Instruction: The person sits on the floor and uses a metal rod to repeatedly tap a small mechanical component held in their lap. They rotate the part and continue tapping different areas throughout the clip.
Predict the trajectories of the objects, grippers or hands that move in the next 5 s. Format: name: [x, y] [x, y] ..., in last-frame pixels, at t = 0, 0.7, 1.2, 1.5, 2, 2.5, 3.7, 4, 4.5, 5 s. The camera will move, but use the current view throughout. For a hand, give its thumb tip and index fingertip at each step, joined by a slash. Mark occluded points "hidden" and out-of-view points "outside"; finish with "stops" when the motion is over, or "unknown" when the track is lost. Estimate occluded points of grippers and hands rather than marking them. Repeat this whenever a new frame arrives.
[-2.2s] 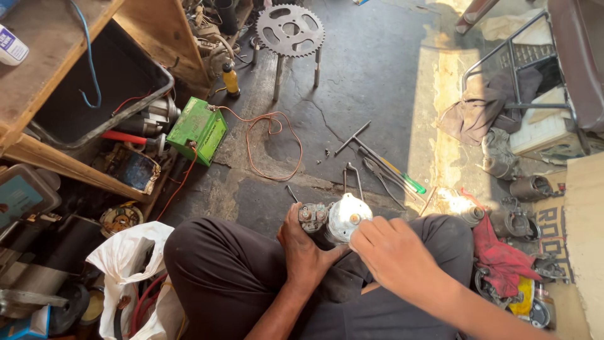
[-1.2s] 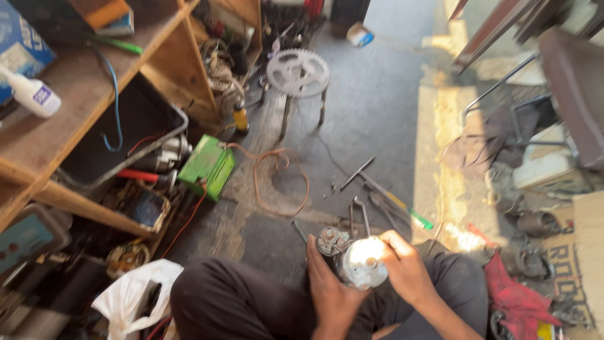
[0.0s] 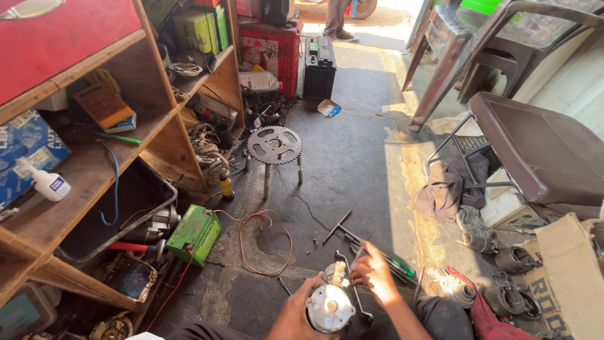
starter motor with silver end cap: [330, 302] [323, 287] [308, 301] [303, 304] [296, 314] [301, 317] [345, 306] [341, 301] [332, 292] [330, 283]
long metal bolt: [357, 260] [360, 272] [330, 305] [308, 320] [299, 332] [301, 338] hidden hidden hidden hidden
left hand: [337, 333]/[327, 283] [337, 307]/[325, 274] [313, 330]/[308, 281] outside/[271, 277] outside/[273, 286] outside/[279, 292] [351, 336]/[323, 283] [346, 331]/[321, 279] [343, 318]/[314, 268] [337, 286]/[334, 280]
right hand: [345, 258]/[356, 230] [360, 284]/[367, 254] [333, 316]/[344, 286] [314, 326]/[318, 308] outside/[301, 329] outside/[302, 336] [356, 332]/[366, 326] [348, 322]/[361, 322] [354, 280]/[358, 295] [377, 226]/[376, 223]

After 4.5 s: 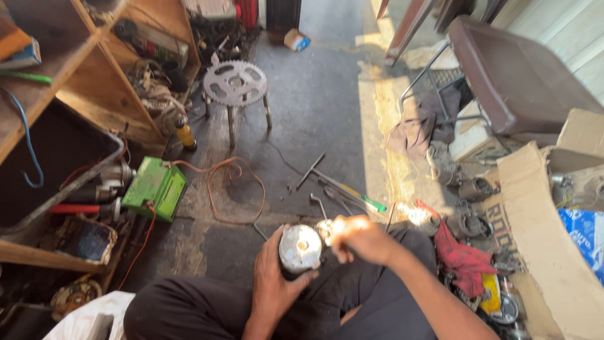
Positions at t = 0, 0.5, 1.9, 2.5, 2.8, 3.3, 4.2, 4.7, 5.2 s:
starter motor with silver end cap: [304, 248] [302, 238] [286, 246] [291, 254] [293, 255] [297, 250] [302, 246] [304, 242] [299, 240]
metal T-handle socket wrench: [320, 175] [320, 175] [318, 178] [372, 164] [415, 117] [364, 151] [341, 179] [336, 162] [336, 166]
left hand: [317, 272]/[282, 226] [309, 239]/[305, 234] [281, 254]/[261, 232] [274, 242]/[275, 231] [277, 241]/[280, 228] [281, 233]/[287, 221] [289, 226]/[293, 215] stops
right hand: [326, 236]/[330, 250] [350, 174]/[348, 171] [325, 172]/[321, 160] [341, 153]/[347, 143] [372, 143]/[366, 131] [319, 187]/[310, 184] [336, 160]/[288, 143] [346, 120]/[306, 115] [340, 148]/[348, 125]

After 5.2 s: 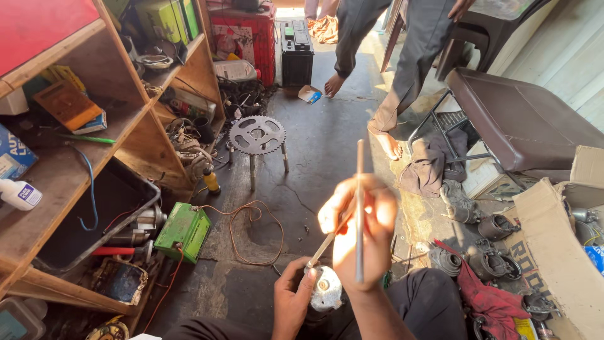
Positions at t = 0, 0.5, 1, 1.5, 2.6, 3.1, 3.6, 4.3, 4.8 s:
starter motor with silver end cap: [325, 288] [327, 288] [329, 284] [329, 284] [323, 286] [324, 286] [327, 286] [332, 291] [338, 285]
metal T-handle socket wrench: [355, 212] [356, 215] [351, 220] [348, 201] [352, 213] [347, 190] [362, 200] [357, 201] [390, 208]
left hand: [313, 270]/[316, 261] [315, 268]/[317, 258] [315, 266]/[317, 258] [314, 266]/[315, 258] [311, 265]/[312, 256] [313, 267]/[314, 257] [315, 267]/[317, 258] [319, 270]/[322, 258] [355, 313]/[324, 253]
right hand: [362, 206]/[368, 185] [343, 204]/[343, 193] [348, 202]/[330, 195] [357, 183]/[321, 164] [361, 186]/[335, 174] [359, 182]/[334, 153] [355, 187]/[339, 171] [346, 190]/[345, 181] [407, 188]/[339, 190]

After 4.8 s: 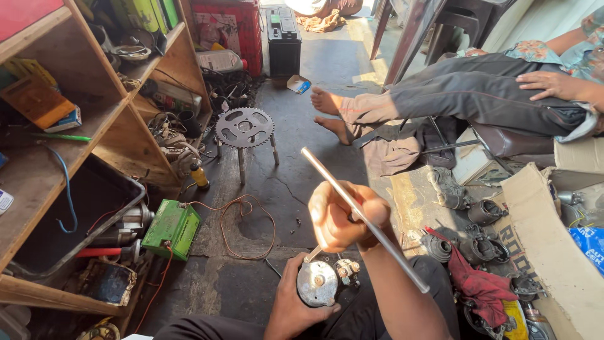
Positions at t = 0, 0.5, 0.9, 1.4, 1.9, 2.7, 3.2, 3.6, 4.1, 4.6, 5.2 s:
metal T-handle socket wrench: [357, 217] [362, 205] [351, 208] [356, 203] [363, 213] [348, 202] [375, 213] [348, 224] [384, 218] [379, 209] [348, 206]
left hand: [336, 308]/[307, 252] [337, 305]/[308, 254] [336, 305]/[307, 255] [338, 308]/[307, 256] [337, 309]/[307, 257] [339, 313]/[310, 260] [342, 314]/[309, 259] [343, 315]/[311, 259] [342, 310]/[311, 261] stops
right hand: [373, 199]/[311, 201] [369, 182]/[344, 171] [343, 198]/[351, 174] [372, 202]/[350, 150] [369, 216]/[310, 191] [367, 194]/[346, 187] [399, 227]/[331, 172] [358, 220]/[344, 189] [382, 212]/[380, 205] [397, 204]/[366, 205] [338, 215]/[346, 198]

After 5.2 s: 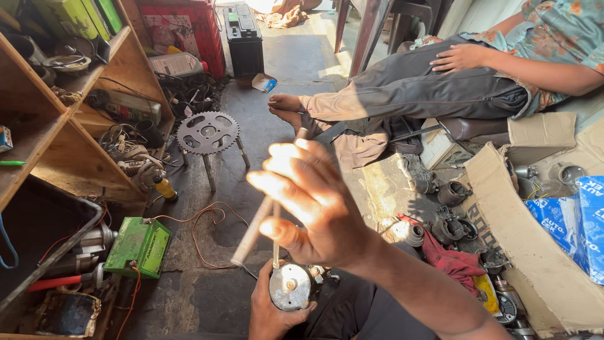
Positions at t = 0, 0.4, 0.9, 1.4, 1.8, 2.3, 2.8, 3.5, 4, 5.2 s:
metal T-handle socket wrench: [274, 200] [295, 204] [298, 200] [291, 201] [272, 219] [292, 210] [307, 211] [277, 214] [289, 198] [316, 218]
right hand: [261, 211]/[273, 192] [261, 207]/[281, 187] [293, 199]/[309, 210] [281, 189]/[283, 195] [250, 233]/[262, 210] [270, 220]/[245, 184] [330, 198]/[340, 213] [232, 193]/[255, 207] [251, 192]/[272, 187] [327, 208]/[305, 199]

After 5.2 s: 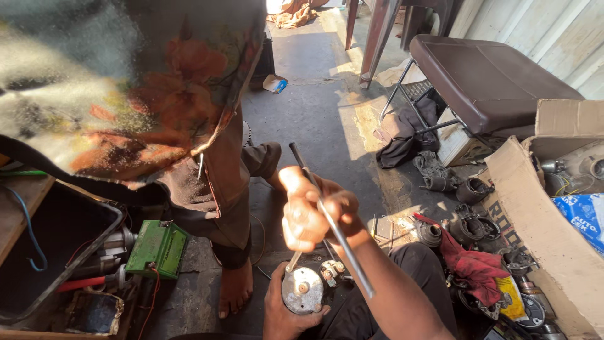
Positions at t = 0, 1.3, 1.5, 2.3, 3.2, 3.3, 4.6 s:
metal T-handle socket wrench: [327, 219] [301, 220] [310, 220] [297, 212] [308, 223] [307, 231] [282, 231]
right hand: [337, 208]/[315, 199] [281, 265]/[287, 219] [304, 263]/[290, 231] [298, 215]/[275, 217] [295, 196]/[321, 200] [287, 215]/[314, 203] [273, 184]/[270, 192]

